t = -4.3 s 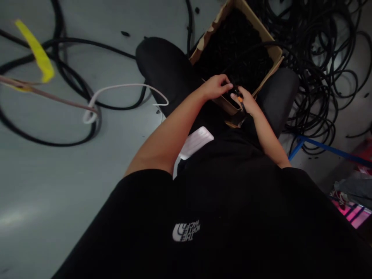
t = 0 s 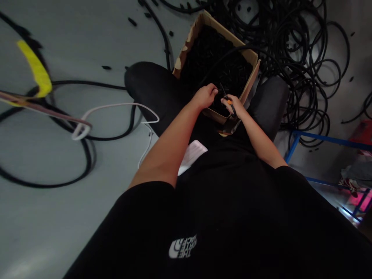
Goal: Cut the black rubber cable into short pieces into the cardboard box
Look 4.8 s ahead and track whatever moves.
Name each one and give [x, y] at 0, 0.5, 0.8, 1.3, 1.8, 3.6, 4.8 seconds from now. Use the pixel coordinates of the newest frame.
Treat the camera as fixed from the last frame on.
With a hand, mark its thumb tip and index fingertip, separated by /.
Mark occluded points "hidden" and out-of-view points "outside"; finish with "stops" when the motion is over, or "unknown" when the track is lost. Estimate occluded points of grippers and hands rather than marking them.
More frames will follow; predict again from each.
left hand: [219, 92]/[216, 93] [216, 88]/[214, 95] [216, 89]/[214, 96] [215, 88]/[215, 85] [219, 97]/[215, 91] [217, 92]/[218, 89] [221, 96]/[223, 96]

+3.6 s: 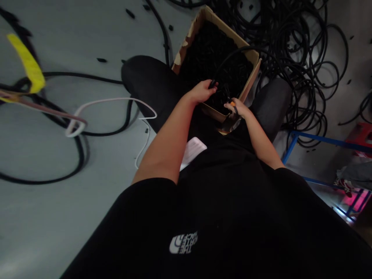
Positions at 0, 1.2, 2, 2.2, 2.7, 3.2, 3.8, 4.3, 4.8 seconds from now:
orange and black scissors: [232, 103] hidden [230, 105] [228, 105] [230, 102] [231, 103] [228, 104] [226, 100] [237, 97]
black rubber cable: [231, 54] [228, 51] [230, 52] [225, 51] [227, 53] [223, 50] [229, 50] [227, 51] [225, 51]
left hand: [217, 90]/[218, 87] [221, 95]/[223, 94] [217, 93]/[219, 85] [220, 98]/[219, 89] [221, 95]/[222, 90] [220, 93]/[219, 87] [218, 96]/[215, 83] [222, 90]/[215, 85] [221, 80]/[219, 77]

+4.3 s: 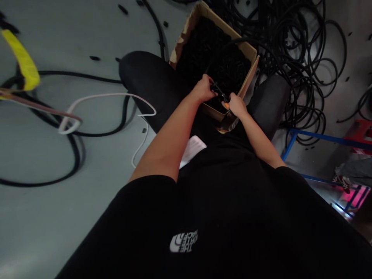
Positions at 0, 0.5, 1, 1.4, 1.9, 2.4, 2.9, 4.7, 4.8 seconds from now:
orange and black scissors: [224, 98] [235, 95] [230, 99] [229, 99] [230, 97] [228, 98] [231, 97] hidden [230, 97]
black rubber cable: [224, 47] [222, 47] [218, 47] [218, 47] [216, 48] [215, 49] [221, 48] [216, 48] [214, 48]
left hand: [220, 88]/[212, 83] [218, 77]/[217, 75] [220, 89]/[220, 87] [219, 90]/[220, 89] [217, 87]/[218, 87] [218, 86]/[217, 86] [216, 86]/[217, 89] [213, 88]/[215, 88] [212, 88]/[214, 87]
right hand: [222, 102]/[227, 100] [222, 91]/[229, 97] [214, 96]/[225, 101] [213, 94]/[224, 101] [216, 91]/[225, 101] [214, 95]/[225, 101] [217, 95]/[227, 103] unknown

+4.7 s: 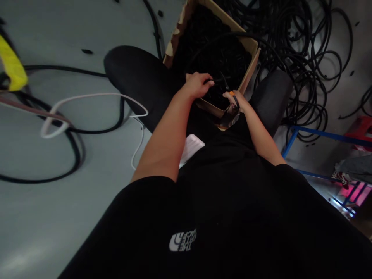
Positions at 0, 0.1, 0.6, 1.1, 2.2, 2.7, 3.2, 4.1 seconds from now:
orange and black scissors: hidden [230, 93] [227, 96] hidden [225, 96] [224, 98] [225, 94] [228, 95]
black rubber cable: [214, 40] [212, 40] [206, 36] [213, 35] [207, 37] [213, 37] [211, 37] [223, 36]
left hand: [212, 84]/[214, 83] [211, 83]/[213, 83] [210, 85]/[208, 84] [214, 88]/[215, 85] [213, 87]/[211, 84] [215, 92]/[213, 85] [215, 87]/[215, 80] [211, 76]/[213, 74]

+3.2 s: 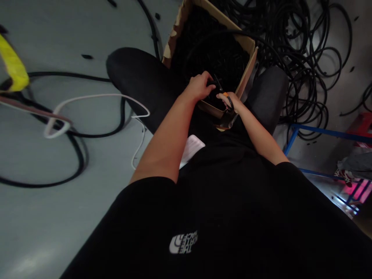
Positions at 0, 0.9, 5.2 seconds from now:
orange and black scissors: [224, 94] [227, 94] [238, 94]
black rubber cable: [208, 36] [220, 35] [191, 54]
left hand: [213, 87]/[213, 80] [209, 75]/[212, 74] [199, 67]/[190, 64]
right hand: [213, 94]/[222, 99] [219, 94]/[219, 96] [224, 99]/[230, 96]

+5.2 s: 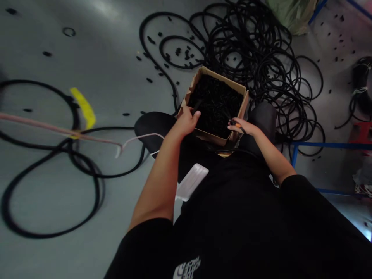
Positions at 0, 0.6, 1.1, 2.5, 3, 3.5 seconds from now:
orange and black scissors: [236, 124] [224, 125] [222, 126] [222, 125] [222, 128] [223, 125]
black rubber cable: [199, 103] [214, 121] [212, 121] [214, 120] stops
left hand: [204, 110]/[198, 109] [212, 123]/[214, 122] [210, 125]/[210, 122] [218, 121]/[212, 121] [215, 126]/[212, 123] [218, 122]/[215, 122]
right hand: [225, 130]/[230, 126] [221, 128]/[223, 127] [219, 129]/[223, 129] [216, 127]/[222, 131] [221, 131]/[225, 132] [220, 128]/[223, 129]

